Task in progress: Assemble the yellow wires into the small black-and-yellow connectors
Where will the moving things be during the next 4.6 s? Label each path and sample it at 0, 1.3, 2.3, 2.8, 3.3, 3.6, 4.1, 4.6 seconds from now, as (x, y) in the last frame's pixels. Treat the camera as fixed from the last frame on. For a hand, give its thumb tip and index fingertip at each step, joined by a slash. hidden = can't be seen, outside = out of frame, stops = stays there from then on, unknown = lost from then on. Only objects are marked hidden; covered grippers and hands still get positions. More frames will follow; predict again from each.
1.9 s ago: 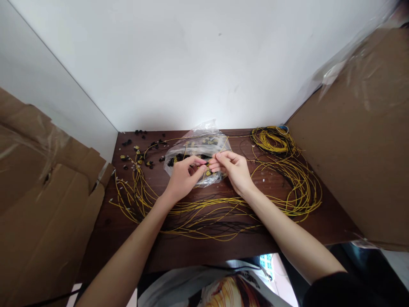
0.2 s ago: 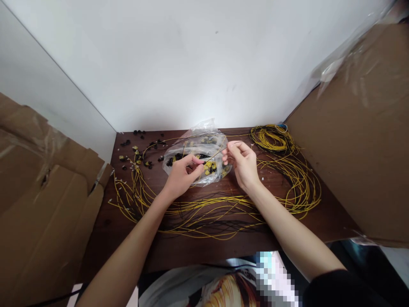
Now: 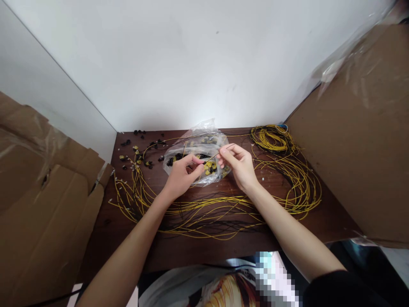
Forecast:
right hand: (221, 150)/(221, 153) (213, 156)/(217, 156) (216, 154)/(219, 154) (214, 156)/(217, 155) (210, 160)/(214, 158) (215, 155)/(218, 155) stops

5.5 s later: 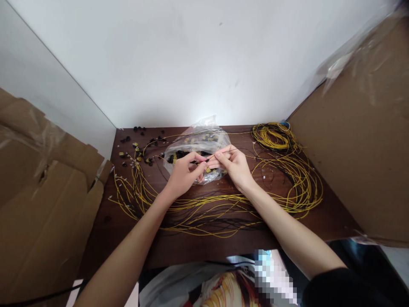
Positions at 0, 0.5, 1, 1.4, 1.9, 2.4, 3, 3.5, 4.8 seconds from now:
left hand: (208, 165)/(205, 164) (207, 163)/(206, 162) (206, 163)/(206, 162) (206, 164)/(205, 161) (208, 164)/(207, 162) (209, 166)/(207, 163) (205, 164)/(203, 164) (207, 164)/(204, 166) (202, 163)/(207, 155)
right hand: (214, 152)/(219, 154) (216, 151)/(220, 153) (217, 150)/(221, 153) (218, 149)/(222, 152) (210, 160)/(210, 155) (210, 159)/(210, 157) (210, 157)/(211, 160) (208, 160)/(210, 160) (214, 154)/(216, 154)

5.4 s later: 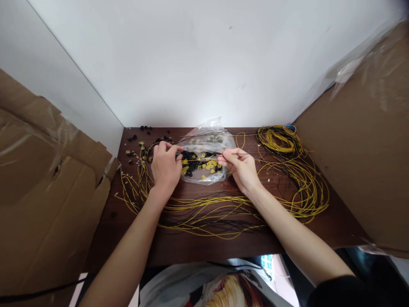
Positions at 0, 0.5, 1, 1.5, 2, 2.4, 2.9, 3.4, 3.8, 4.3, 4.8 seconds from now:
small black connector: (219, 154) (218, 155) (223, 154) (218, 159) (217, 159) (215, 162) (218, 159) (215, 157) stops
left hand: (178, 155)/(182, 152) (177, 155)/(186, 156) (196, 157)/(204, 156) (196, 156)/(203, 151) (207, 163)/(212, 158) (213, 169)/(214, 165) (215, 171)/(216, 159) (214, 165)/(214, 159) (213, 164)/(215, 164) (211, 163)/(215, 164) (209, 162)/(213, 163)
right hand: (223, 152)/(226, 152) (223, 153)/(226, 153) (228, 149)/(231, 150) (221, 155)/(222, 154) (220, 154)/(222, 154) (217, 158)/(218, 156) (222, 153)/(224, 152) (218, 157)/(218, 155) (217, 160)/(216, 157) (220, 155)/(220, 154) (216, 159)/(216, 158)

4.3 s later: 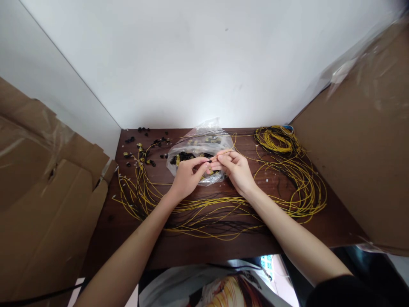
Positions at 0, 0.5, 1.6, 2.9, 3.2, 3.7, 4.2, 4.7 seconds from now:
left hand: (209, 164)/(213, 165) (207, 163)/(211, 164) (207, 164)/(209, 168) (206, 161)/(208, 160) (206, 162)/(208, 161) (208, 164)/(209, 160) (206, 164)/(212, 153) (207, 163)/(209, 158)

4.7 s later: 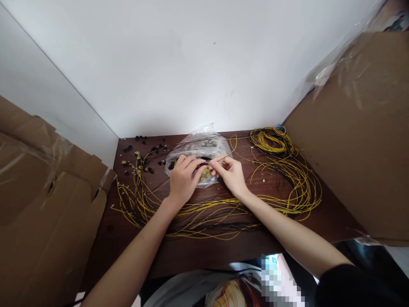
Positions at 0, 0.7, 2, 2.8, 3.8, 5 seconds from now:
small black connector: (208, 162) (208, 163) (206, 167) (210, 162) (220, 150) (236, 142)
thin yellow and black wire: (217, 159) (214, 162) (210, 168) (214, 161) (213, 152) (221, 144)
left hand: (204, 167)/(206, 163) (205, 168)/(209, 163) (197, 166)/(204, 163) (197, 166)/(205, 160) (202, 165)/(205, 154) (185, 181)/(186, 181)
right hand: (210, 162)/(211, 164) (213, 165)/(209, 161) (210, 169)/(215, 177) (215, 164)/(215, 165) (224, 154)/(225, 158) (239, 145)/(239, 151)

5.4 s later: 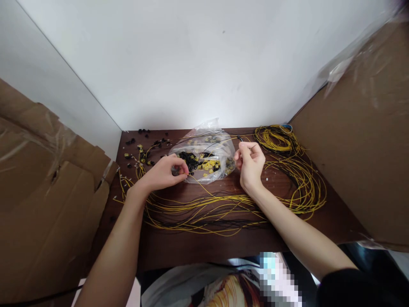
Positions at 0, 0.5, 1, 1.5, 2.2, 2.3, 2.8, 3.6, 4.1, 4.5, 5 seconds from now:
small black connector: (240, 139) (241, 138) (230, 144) (214, 154) (208, 164) stops
thin yellow and black wire: (225, 141) (226, 141) (221, 148) (206, 153) (211, 165) (212, 165) (214, 164) stops
left hand: (187, 175)/(186, 177) (192, 177)/(188, 180) (204, 174)/(203, 155) (198, 155)/(197, 156) (207, 166)/(209, 165) stops
right hand: (242, 142)/(243, 148) (245, 142)/(244, 148) (234, 149)/(235, 153) (218, 160)/(218, 163) (211, 169)/(209, 172) (212, 169)/(211, 172) (216, 166)/(214, 169) (213, 166)/(210, 166) (215, 164)/(215, 167) (214, 166)/(209, 166) (216, 164)/(214, 167)

